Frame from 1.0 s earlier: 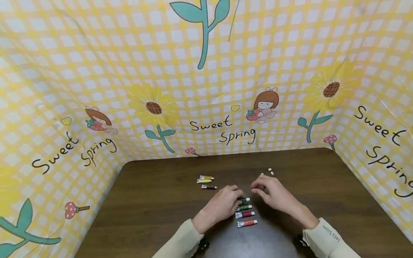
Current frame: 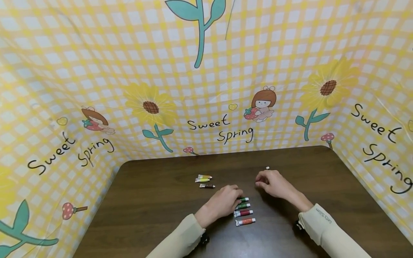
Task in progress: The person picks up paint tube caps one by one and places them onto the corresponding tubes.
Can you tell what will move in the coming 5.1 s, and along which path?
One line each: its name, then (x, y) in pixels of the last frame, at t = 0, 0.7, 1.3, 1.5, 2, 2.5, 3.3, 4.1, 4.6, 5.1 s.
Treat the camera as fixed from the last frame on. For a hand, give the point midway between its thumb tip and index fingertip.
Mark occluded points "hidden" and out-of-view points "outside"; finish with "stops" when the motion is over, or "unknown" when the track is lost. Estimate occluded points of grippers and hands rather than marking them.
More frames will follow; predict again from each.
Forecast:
dark brown paint tube: (207, 186) (207, 186) (207, 186) (207, 186) (210, 187) (212, 187) (211, 186) (211, 186) (213, 188) (216, 189)
left hand: (234, 198) (234, 197) (229, 194) (225, 193) (216, 188) (210, 187) (206, 186) (204, 185) (206, 187) (210, 189)
right hand: (249, 182) (251, 178) (252, 175) (252, 174) (252, 173) (251, 172) (251, 172) (252, 168) (251, 171) (251, 174)

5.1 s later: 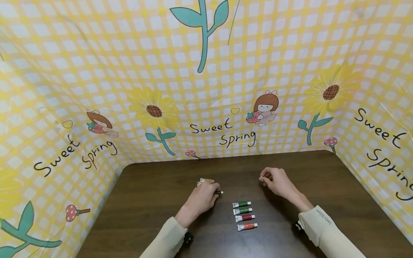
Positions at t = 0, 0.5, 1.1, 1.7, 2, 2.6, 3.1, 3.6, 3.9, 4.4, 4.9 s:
dark brown paint tube: (218, 192) (218, 192) (220, 191) (221, 190) (222, 190) (223, 191) (226, 191) (228, 193) (228, 193) stops
small white tube cap: (261, 178) (262, 181) (260, 182) (255, 184) (253, 183) (250, 186) (247, 188) (245, 190) (243, 191) (242, 192) (241, 194)
left hand: (212, 192) (212, 192) (214, 190) (215, 189) (216, 190) (217, 190) (220, 191) (221, 192) (222, 193) stops
right hand: (253, 178) (252, 180) (252, 182) (247, 184) (245, 184) (241, 186) (239, 188) (237, 190) (236, 191) stops

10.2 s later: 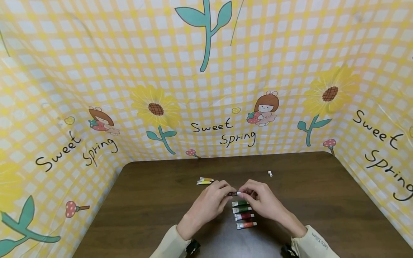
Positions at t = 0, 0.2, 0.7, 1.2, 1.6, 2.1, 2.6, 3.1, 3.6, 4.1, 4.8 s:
dark brown paint tube: (233, 193) (233, 194) (234, 194) (234, 197) (237, 197) (241, 196) (241, 195) (242, 197) (242, 197) stops
small white tube cap: (239, 193) (239, 193) (239, 194) (240, 196) (242, 196) (246, 195) stops
right hand: (231, 194) (231, 194) (231, 194) (232, 195) (234, 196) (242, 191) (249, 188) (254, 182) (260, 175) (263, 174) (264, 173)

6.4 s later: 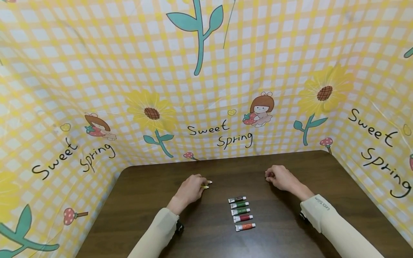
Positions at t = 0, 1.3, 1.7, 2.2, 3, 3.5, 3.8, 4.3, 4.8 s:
yellow paint tube: (205, 187) (204, 189) (207, 188) (211, 186) (213, 188) (215, 188) (218, 188) stops
small white tube cap: (267, 178) (268, 179) (266, 179) (267, 181) (261, 180) (259, 181) (257, 181) (254, 182) (251, 182)
left hand: (199, 186) (197, 189) (201, 186) (205, 186) (208, 187) (210, 187) (212, 187) stops
right hand: (258, 177) (259, 178) (258, 179) (257, 179) (252, 179) (251, 181) (249, 181) (246, 182) (244, 182)

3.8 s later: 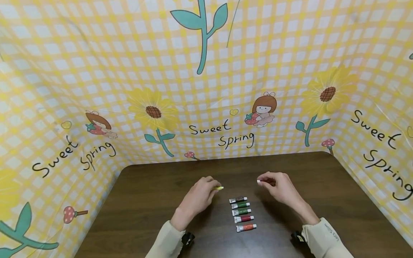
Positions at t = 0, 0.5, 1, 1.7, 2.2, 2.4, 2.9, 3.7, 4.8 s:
yellow paint tube: (219, 188) (221, 188) (222, 187) (225, 189) (227, 191) (229, 192) (231, 193) (234, 195) (234, 195)
small white tube cap: (259, 181) (256, 182) (253, 183) (249, 186) (246, 188) (246, 188) (243, 191) (241, 193) (239, 195)
left hand: (213, 187) (215, 187) (216, 187) (219, 189) (221, 191) (222, 192) (224, 193) (226, 195) (227, 196)
right hand: (251, 181) (247, 183) (245, 183) (241, 186) (238, 188) (237, 189) (235, 190) (233, 193) (232, 195)

